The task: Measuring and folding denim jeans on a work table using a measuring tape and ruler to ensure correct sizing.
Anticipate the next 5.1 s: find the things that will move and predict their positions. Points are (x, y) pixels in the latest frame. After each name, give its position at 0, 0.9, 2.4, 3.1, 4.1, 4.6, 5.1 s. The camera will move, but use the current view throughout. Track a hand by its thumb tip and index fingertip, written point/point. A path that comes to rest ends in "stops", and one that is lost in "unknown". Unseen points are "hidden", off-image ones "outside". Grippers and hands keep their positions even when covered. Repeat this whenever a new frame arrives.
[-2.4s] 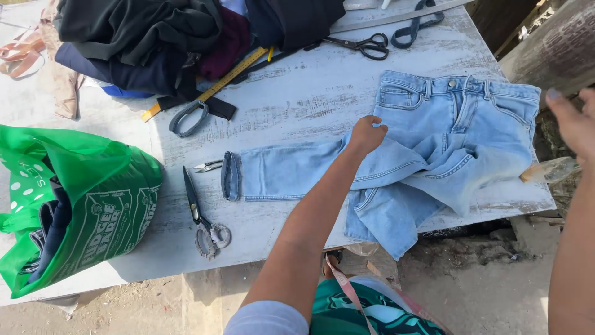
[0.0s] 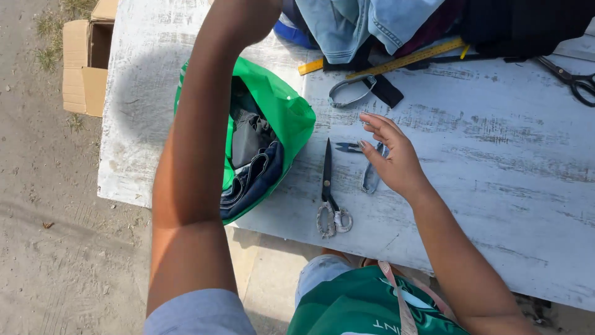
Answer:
dark blue jeans: (253, 179) (242, 176) (102, 166) (514, 218) (503, 223) (504, 222) (501, 217)
green tote bag: (256, 135) (256, 135) (265, 160) (218, 132) stops
left hand: (265, 1)/outside (230, 142)/(221, 141) (9, 198)/(48, 223) (434, 237)/(490, 205) (475, 226)/(446, 201) (472, 217)/(461, 195) (479, 209)/(459, 201)
right hand: (364, 142)/(361, 115) (284, 182)/(273, 162) (252, 196)/(273, 135) (535, 228)/(515, 206) (464, 268)/(469, 254) (464, 264)/(469, 253) (459, 265)/(465, 251)

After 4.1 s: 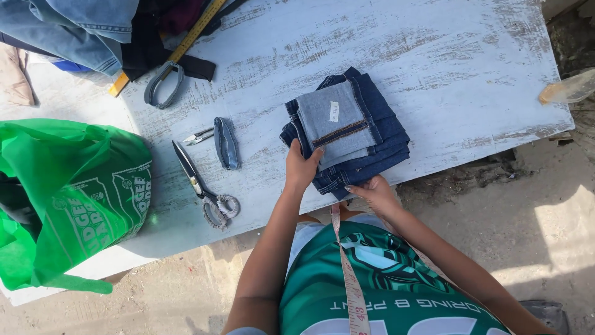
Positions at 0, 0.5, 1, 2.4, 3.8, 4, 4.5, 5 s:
dark blue jeans: (349, 132) (350, 130) (348, 127) hidden (360, 88) (360, 88) (350, 87) (353, 83)
pink measuring tape: (349, 274) (349, 274) (349, 274) (349, 274) (295, 218) (304, 213) (321, 190) (325, 188)
left hand: (319, 150)/(294, 140) (314, 143)/(298, 128) (316, 133)/(301, 134) (240, 166)/(252, 168) (277, 150)/(288, 152) (283, 150)/(287, 149) (293, 135)/(294, 132) (293, 136)/(294, 133)

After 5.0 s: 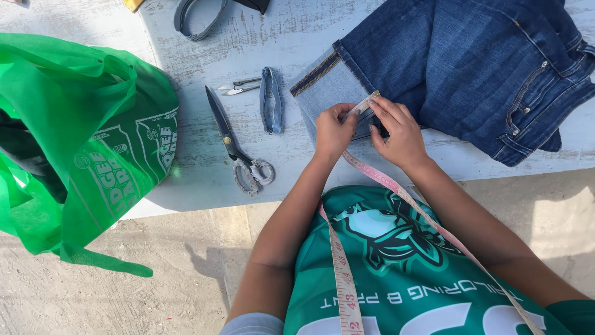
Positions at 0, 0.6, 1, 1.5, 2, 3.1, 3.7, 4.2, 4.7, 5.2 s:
dark blue jeans: (460, 70) (447, 72) (447, 72) (447, 72) (469, 59) (497, 36) (524, 63) (492, 55) (483, 30) (492, 19)
pink measuring tape: (364, 169) (329, 179) (329, 175) (302, 195) (364, 216) stops
left hand: (354, 114)/(354, 110) (316, 142)/(314, 133) (316, 141)/(313, 136) (266, 160)/(263, 153) (361, 79)/(345, 58) (374, 140)/(402, 127) (363, 214)/(360, 227) (269, 155)/(280, 153) (259, 134)/(242, 123) (293, 118)/(286, 123)
right hand: (372, 124)/(366, 102) (373, 124)/(365, 105) (375, 123)/(366, 103) (386, 108)/(386, 90) (375, 106)/(379, 107) (439, 128)/(433, 112) (516, 75)/(494, 81) (580, 104)/(553, 108) unknown

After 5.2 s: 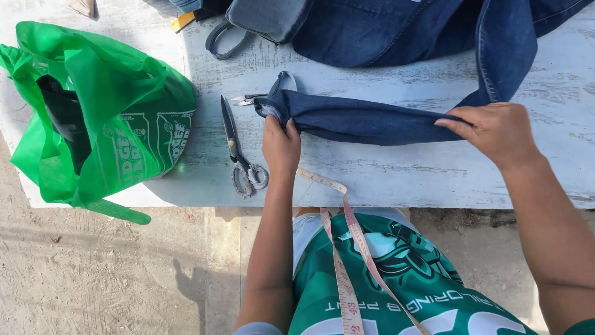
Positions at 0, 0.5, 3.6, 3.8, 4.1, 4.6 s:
dark blue jeans: (456, 56) (471, 67) (469, 89) (455, 96) (418, 101) (420, 101)
left hand: (288, 122)/(282, 126) (311, 95)/(297, 92) (257, 120)/(253, 101) (254, 121)/(253, 112) (257, 140)/(245, 119) (248, 107)/(231, 78)
right hand: (443, 125)/(452, 113) (463, 117)/(482, 98) unknown

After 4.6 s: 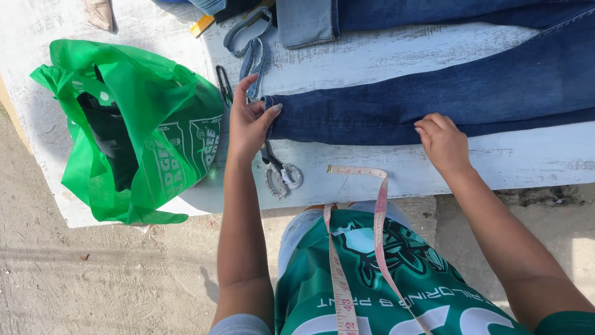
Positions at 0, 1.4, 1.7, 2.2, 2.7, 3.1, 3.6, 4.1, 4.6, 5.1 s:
dark blue jeans: (456, 84) (482, 82) (459, 108) (457, 115) (457, 114) (457, 114) (499, 96) outside (568, 197) (577, 110)
left hand: (275, 108)/(255, 81) (297, 122)/(284, 98) (300, 141)/(289, 120) (351, 114)/(346, 100) (362, 98)/(360, 83) (285, 87)/(285, 76) (307, 127)/(297, 121) (366, 316)/(390, 290) (335, 300)/(348, 293) (418, 163)/(421, 159)
right hand: (416, 127)/(416, 125) (498, 134)/(501, 125) (467, 154)/(472, 146) (384, 153)/(404, 139) (340, 154)/(365, 126) (316, 158)/(318, 132) (339, 238)/(347, 219) outside/(373, 318) (381, 327)/(385, 313) (376, 303)/(389, 302)

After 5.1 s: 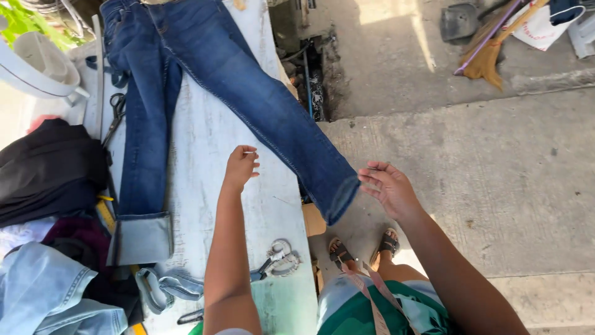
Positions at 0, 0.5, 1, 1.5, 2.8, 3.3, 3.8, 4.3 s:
dark blue jeans: (209, 74) (205, 49) (228, 55) (230, 61) (330, 187) (335, 201) (333, 203) (324, 198)
left hand: (258, 154)/(258, 152) (282, 140)/(281, 152) (259, 111)/(269, 105) (297, 158)/(300, 132) (356, 237)/(342, 229) (353, 244)/(336, 235) (350, 249)/(333, 235) (347, 251)/(331, 241)
right hand: (372, 177)/(370, 166) (388, 201)/(380, 198) (331, 167)/(306, 166) (364, 176)/(356, 167) (371, 220)/(362, 213) (370, 230)/(361, 220) (369, 235)/(358, 223) (367, 240)/(357, 230)

